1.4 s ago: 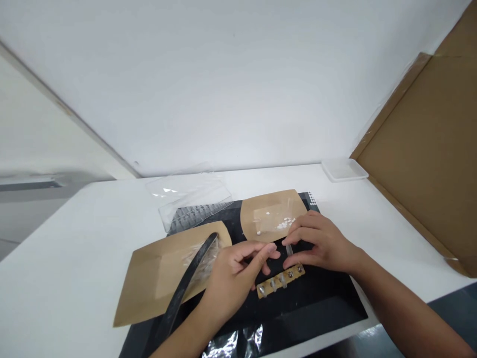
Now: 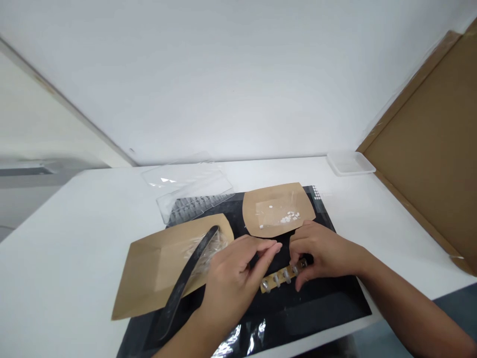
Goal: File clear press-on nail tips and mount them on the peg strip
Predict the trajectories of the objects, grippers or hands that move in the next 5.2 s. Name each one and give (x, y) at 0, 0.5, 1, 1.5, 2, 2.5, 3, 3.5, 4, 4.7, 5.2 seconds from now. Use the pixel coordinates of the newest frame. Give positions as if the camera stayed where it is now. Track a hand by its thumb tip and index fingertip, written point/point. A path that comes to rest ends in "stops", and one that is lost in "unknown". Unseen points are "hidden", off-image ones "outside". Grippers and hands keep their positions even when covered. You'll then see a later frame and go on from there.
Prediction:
left hand: (277, 246)/(278, 250) (275, 245)/(276, 251) (274, 245)/(274, 253) (272, 242)/(274, 251) (271, 240)/(273, 248) (269, 239)/(269, 245) (268, 240)/(270, 246) (260, 234)/(268, 224) (261, 232)/(264, 229) (269, 238)/(266, 245) (263, 234)/(269, 229)
right hand: (293, 289)/(299, 269) (297, 290)/(294, 263) (295, 278)/(299, 276) (295, 270)/(301, 274) (295, 269)/(302, 273) (296, 276)/(298, 275) (295, 259)/(291, 261) (304, 218)/(290, 214) (307, 209)/(295, 212) (298, 211)/(299, 216) (307, 205)/(295, 206)

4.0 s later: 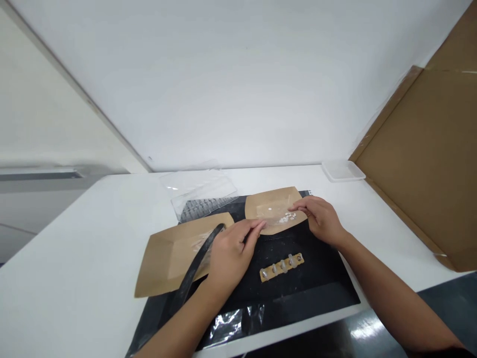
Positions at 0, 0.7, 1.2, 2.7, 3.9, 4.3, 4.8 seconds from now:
black curved nail file: (196, 263) (196, 263) (196, 263) (196, 263) (196, 245) (196, 239) (214, 219)
left hand: (262, 225)/(264, 223) (268, 229)/(266, 236) (264, 226)/(268, 223) (263, 228)/(265, 226) unknown
right hand: (301, 207)/(291, 210) (294, 209)/(295, 214) (302, 204)/(291, 205) (292, 218)/(283, 218) (305, 208)/(304, 183) (304, 210)/(300, 186) (301, 213)/(292, 197)

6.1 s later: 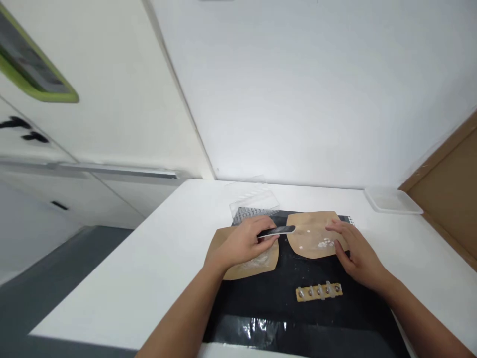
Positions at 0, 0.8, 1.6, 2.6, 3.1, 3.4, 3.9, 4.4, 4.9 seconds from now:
black curved nail file: (270, 232) (296, 245) (299, 241) (313, 244) (314, 245) (316, 243) (312, 238) stops
clear nail tip: hidden (317, 258) (325, 261) (333, 238) (327, 243) (324, 239) (316, 238) stops
left hand: (277, 235)/(277, 236) (321, 260)/(309, 259) (301, 249)/(303, 227) (312, 254)/(315, 241) (312, 256)/(317, 241) (310, 254)/(317, 263) (306, 248)/(307, 266) stops
right hand: (335, 243)/(327, 228) (315, 265)/(312, 254) (327, 261)/(331, 261) (336, 241)/(342, 241) (330, 244)/(330, 248) (329, 238)/(329, 245) (319, 237)/(323, 247) stops

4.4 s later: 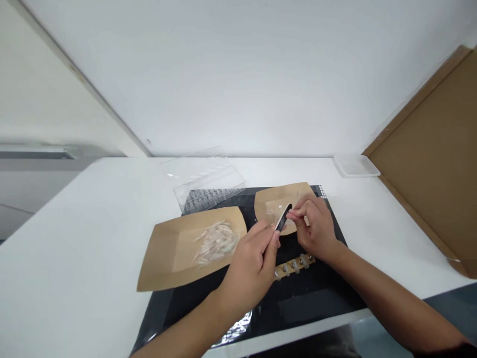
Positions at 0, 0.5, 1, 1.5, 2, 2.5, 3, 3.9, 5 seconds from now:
clear nail tip: (288, 214) (288, 214) (285, 218) (286, 214) (302, 204) (302, 203) (289, 218) (284, 222) (282, 222)
left hand: (277, 232)/(279, 252) (279, 231)/(279, 253) (277, 229)/(278, 251) (277, 230)/(277, 251) (275, 228)/(277, 246) (277, 230)/(283, 216) (275, 233)/(280, 214) (280, 236)/(285, 236) (280, 236)/(287, 240)
right hand: (291, 213)/(295, 224) (291, 213)/(296, 225) (288, 213)/(294, 226) (287, 213)/(294, 226) (303, 205)/(306, 216) (304, 205)/(306, 215) (290, 222)/(292, 219) (292, 221)/(289, 229) (291, 221)/(290, 231)

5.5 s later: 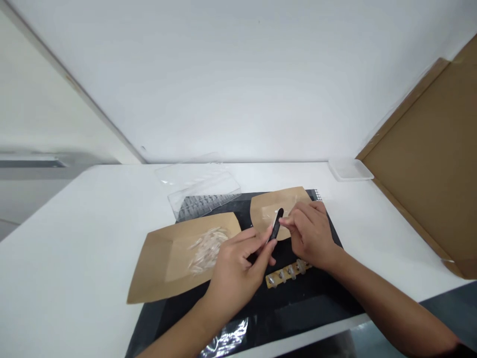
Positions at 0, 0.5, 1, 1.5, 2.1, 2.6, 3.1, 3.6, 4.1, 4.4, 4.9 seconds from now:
black curved nail file: (275, 228) (255, 228) (216, 225) (210, 252) stops
clear nail tip: (280, 221) (287, 221) (286, 226) (278, 244) (280, 244) (281, 246) (315, 260) (312, 261) (309, 261) stops
left hand: (275, 241)/(278, 254) (259, 232)/(248, 202) (222, 224)/(216, 209) (262, 240)/(266, 246) (280, 249)/(281, 241) (280, 246)/(281, 247) (279, 247)/(282, 252) (280, 251)/(281, 254) (281, 252)/(282, 255) (279, 251)/(279, 254) (276, 250)/(277, 250)
right hand: (289, 221)/(287, 231) (288, 224)/(288, 213) (286, 231)/(290, 229) (279, 248)/(290, 249) (278, 251)/(287, 254) (276, 256)/(279, 241) (315, 276)/(310, 256) (312, 281)/(309, 258) (309, 278)/(305, 258) (312, 285)/(305, 253) (310, 269)/(312, 268)

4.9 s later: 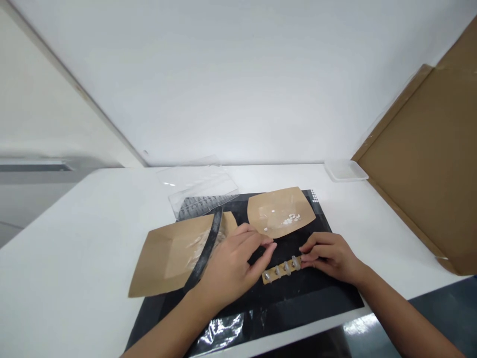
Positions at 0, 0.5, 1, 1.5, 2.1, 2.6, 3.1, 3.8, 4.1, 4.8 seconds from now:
clear nail tip: (302, 258) (302, 257) (301, 256) (294, 244) (295, 244) (308, 254) (303, 257) (303, 262) stops
left hand: (271, 245)/(272, 245) (269, 243)/(270, 242) (270, 245)/(273, 247) (270, 247)/(273, 247) (264, 242)/(280, 232) (270, 247)/(279, 242) (272, 248)/(278, 244) (272, 250)/(280, 245) (272, 252)/(279, 248) (277, 282)/(278, 263)
right hand: (304, 264)/(306, 264) (306, 261)/(306, 266) (304, 263)/(301, 253) (308, 253)/(305, 245) (302, 242)/(292, 237) (307, 258)/(306, 254) (303, 260)/(301, 257) (303, 263)/(300, 260) (304, 262)/(307, 262) (308, 270)/(305, 246)

